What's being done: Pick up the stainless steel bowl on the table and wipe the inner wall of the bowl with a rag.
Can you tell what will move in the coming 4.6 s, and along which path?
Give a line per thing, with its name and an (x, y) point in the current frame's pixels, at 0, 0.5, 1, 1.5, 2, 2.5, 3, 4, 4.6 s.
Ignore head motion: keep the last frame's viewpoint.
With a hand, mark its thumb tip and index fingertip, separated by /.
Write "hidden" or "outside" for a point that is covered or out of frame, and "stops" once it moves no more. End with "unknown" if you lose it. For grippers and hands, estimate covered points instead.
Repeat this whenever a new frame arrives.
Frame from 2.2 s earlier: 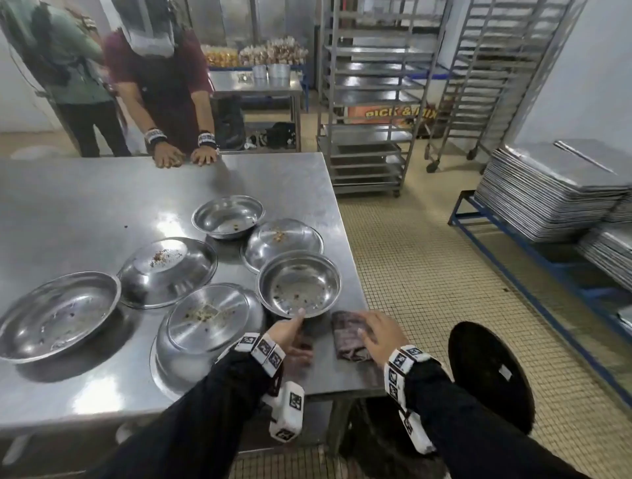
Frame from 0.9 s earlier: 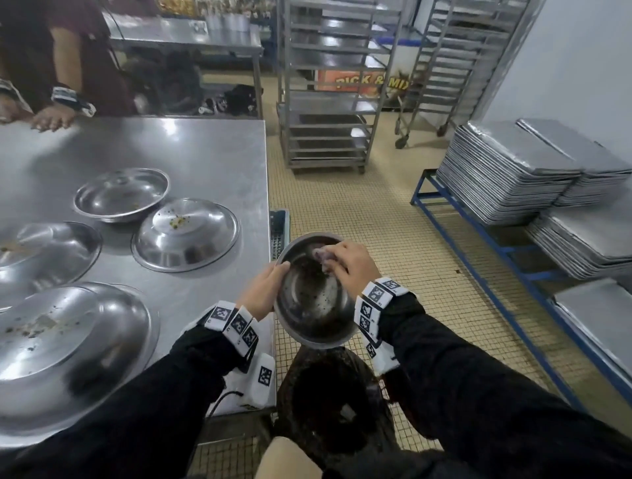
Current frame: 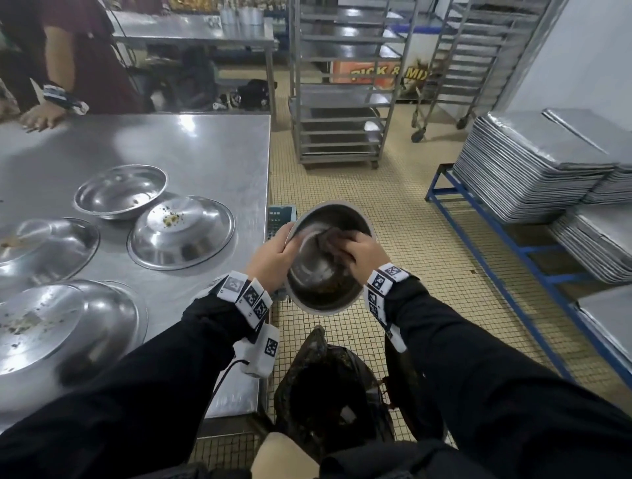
small stainless steel bowl: (327, 259) (337, 245) (325, 249) (317, 248) (309, 240) (303, 251) (306, 256) (280, 245) (285, 249)
grayish-purple rag: (333, 243) (314, 276) (335, 214) (310, 278) (323, 260) (316, 275) (345, 243) (337, 251) (296, 269)
left hand: (305, 230)/(309, 226) (309, 229)/(310, 211) (300, 222)/(307, 218) (287, 225)/(295, 210) (272, 231)/(273, 217) (265, 245)/(265, 225) (270, 246)/(275, 236) (252, 246)/(241, 220) (252, 229)/(255, 215)
right hand: (338, 253)/(333, 244) (322, 281)/(310, 273) (339, 219)/(337, 208) (315, 287)/(304, 283) (327, 261)/(323, 249) (297, 297)/(293, 278) (330, 267)/(332, 239) (333, 250)/(336, 243) (285, 291)/(283, 273)

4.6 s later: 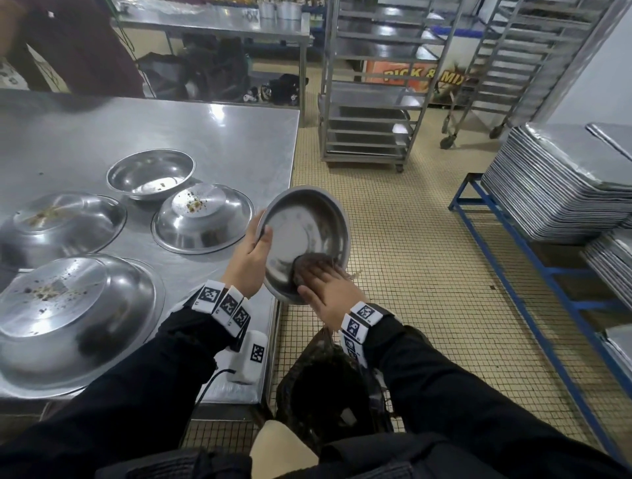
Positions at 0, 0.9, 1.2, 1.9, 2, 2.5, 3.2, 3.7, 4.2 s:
small stainless steel bowl: (303, 245) (312, 273) (303, 235) (294, 250) (298, 250) (300, 247) (300, 229) (277, 246) (277, 252)
grayish-purple rag: (312, 267) (356, 234) (365, 236) (283, 283) (305, 272) (331, 240) (357, 234) (286, 268) (272, 282)
left hand: (273, 221)/(277, 208) (281, 243)/(287, 243) (288, 262)/(275, 234) (256, 229)/(263, 218) (258, 227)/(265, 218) (264, 220)/(275, 223) (282, 252)/(261, 211) (242, 237)/(243, 213) (239, 231)/(248, 220)
right hand: (299, 287)/(299, 269) (351, 241)/(352, 238) (356, 239)/(356, 239) (287, 302)/(283, 283) (303, 294)/(298, 278) (322, 261)/(326, 239) (350, 236)/(351, 233) (281, 280)/(280, 259) (269, 296)/(260, 284)

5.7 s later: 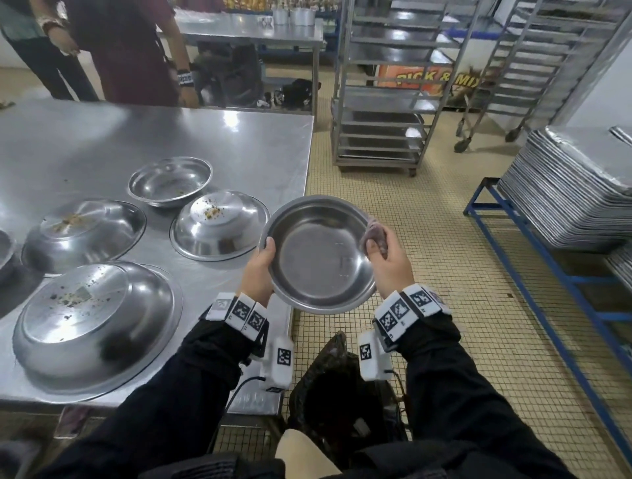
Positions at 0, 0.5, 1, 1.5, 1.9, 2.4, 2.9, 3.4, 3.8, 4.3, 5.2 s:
small stainless steel bowl: (320, 254) (327, 247) (322, 255) (333, 245) (328, 229) (323, 237) (329, 260) (315, 233) (340, 252) (330, 249) (321, 246)
grayish-purple rag: (373, 236) (384, 226) (380, 235) (397, 238) (387, 243) (383, 227) (386, 243) (360, 261) (390, 234) (351, 243) (366, 207)
left hand: (272, 236)/(292, 242) (283, 236)/(302, 241) (276, 230)/(296, 232) (294, 236)/(296, 226) (283, 231)/(297, 230) (276, 224)/(298, 228) (289, 235)/(300, 227) (278, 229)/(274, 214) (304, 226)/(306, 234) (296, 220)/(307, 235) (280, 218)/(297, 227)
right hand: (369, 242)/(369, 226) (383, 229)/(381, 214) (377, 238)/(376, 223) (387, 241)/(390, 227) (378, 243)/(385, 231) (377, 234)/(379, 218) (382, 249)/(380, 231) (359, 275)/(361, 253) (387, 234)/(378, 237) (339, 277)/(347, 240) (360, 223)/(367, 201)

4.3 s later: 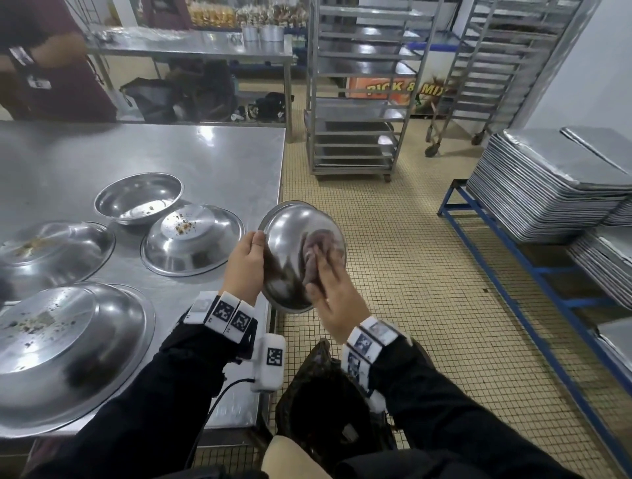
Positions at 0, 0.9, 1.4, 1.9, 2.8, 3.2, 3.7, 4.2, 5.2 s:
small stainless steel bowl: (298, 256) (289, 254) (282, 262) (286, 270) (309, 296) (296, 299) (292, 286) (297, 286) (290, 290)
grayish-purple rag: (318, 249) (330, 213) (305, 219) (326, 231) (341, 249) (322, 248) (332, 251) (346, 245) (308, 243)
left hand: (263, 230)/(275, 243) (247, 229)/(264, 236) (248, 233)/(263, 243) (251, 232)/(262, 253) (270, 271)/(277, 265) (274, 260)/(275, 277) (265, 245)/(269, 264) (265, 241)/(271, 259) (274, 247)/(278, 264)
right hand: (308, 282)/(315, 246) (325, 229)/(331, 208) (299, 245)/(305, 218) (327, 240)/(326, 230) (344, 252)/(336, 252) (329, 256)/(328, 245) (333, 256)/(332, 247) (353, 251)/(345, 242) (305, 265)/(305, 245)

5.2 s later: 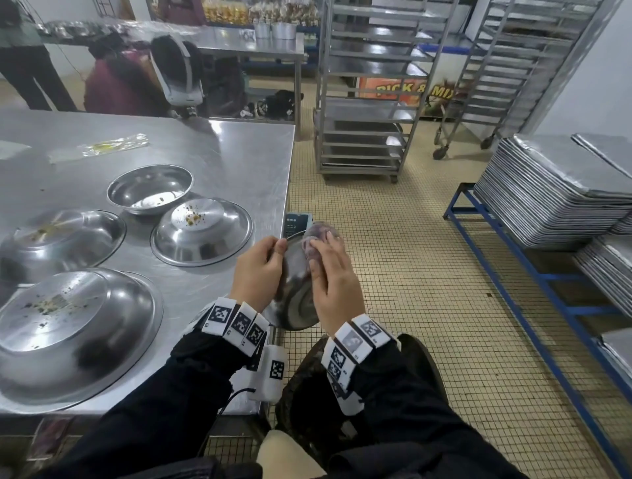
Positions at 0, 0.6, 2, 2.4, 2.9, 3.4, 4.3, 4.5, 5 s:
small stainless steel bowl: (297, 282) (306, 270) (309, 278) (305, 270) (321, 270) (320, 252) (297, 259) (308, 261) (302, 250)
grayish-purple rag: (317, 237) (336, 221) (350, 238) (338, 232) (356, 300) (355, 300) (322, 233) (293, 247) (324, 244)
left hand: (283, 240)/(286, 257) (289, 230)/(297, 250) (282, 239)/(289, 259) (285, 235)/(290, 256) (290, 241)/(292, 261) (284, 243)/(280, 235) (264, 245)/(266, 230) (272, 246)/(276, 226) (265, 235)/(270, 220)
right hand: (313, 258)/(314, 239) (335, 240)/(339, 217) (353, 250)/(349, 239) (336, 256)/(342, 228) (376, 258)/(352, 272) (358, 277)/(359, 270) (321, 247)/(321, 232) (297, 268)/(291, 256) (329, 251)/(321, 239)

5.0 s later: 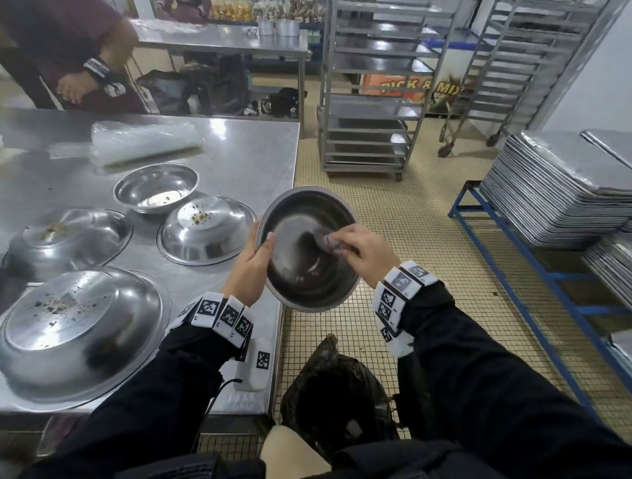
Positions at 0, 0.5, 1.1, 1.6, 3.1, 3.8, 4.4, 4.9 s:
small stainless steel bowl: (309, 249) (300, 241) (247, 252) (209, 292) (191, 280) stops
grayish-purple rag: (333, 243) (287, 279) (298, 300) hidden hidden (197, 159) (365, 251) (381, 234)
small stainless steel bowl: (156, 188) (156, 188) (156, 188) (156, 188) (156, 188) (145, 120) (311, 197) (340, 250)
left hand: (274, 235)/(278, 219) (259, 229)/(258, 212) (197, 258)/(181, 245) (182, 323)/(156, 310) (124, 193)/(113, 198) (116, 135)/(101, 111) (273, 200)/(274, 194) (305, 225)/(305, 214)
right hand: (338, 250)/(330, 238) (302, 290)/(292, 279) (286, 271)/(291, 254) (249, 286)/(253, 252) (181, 187)/(198, 191) (197, 141)/(196, 139) (364, 220)/(369, 210) (381, 231)/(390, 212)

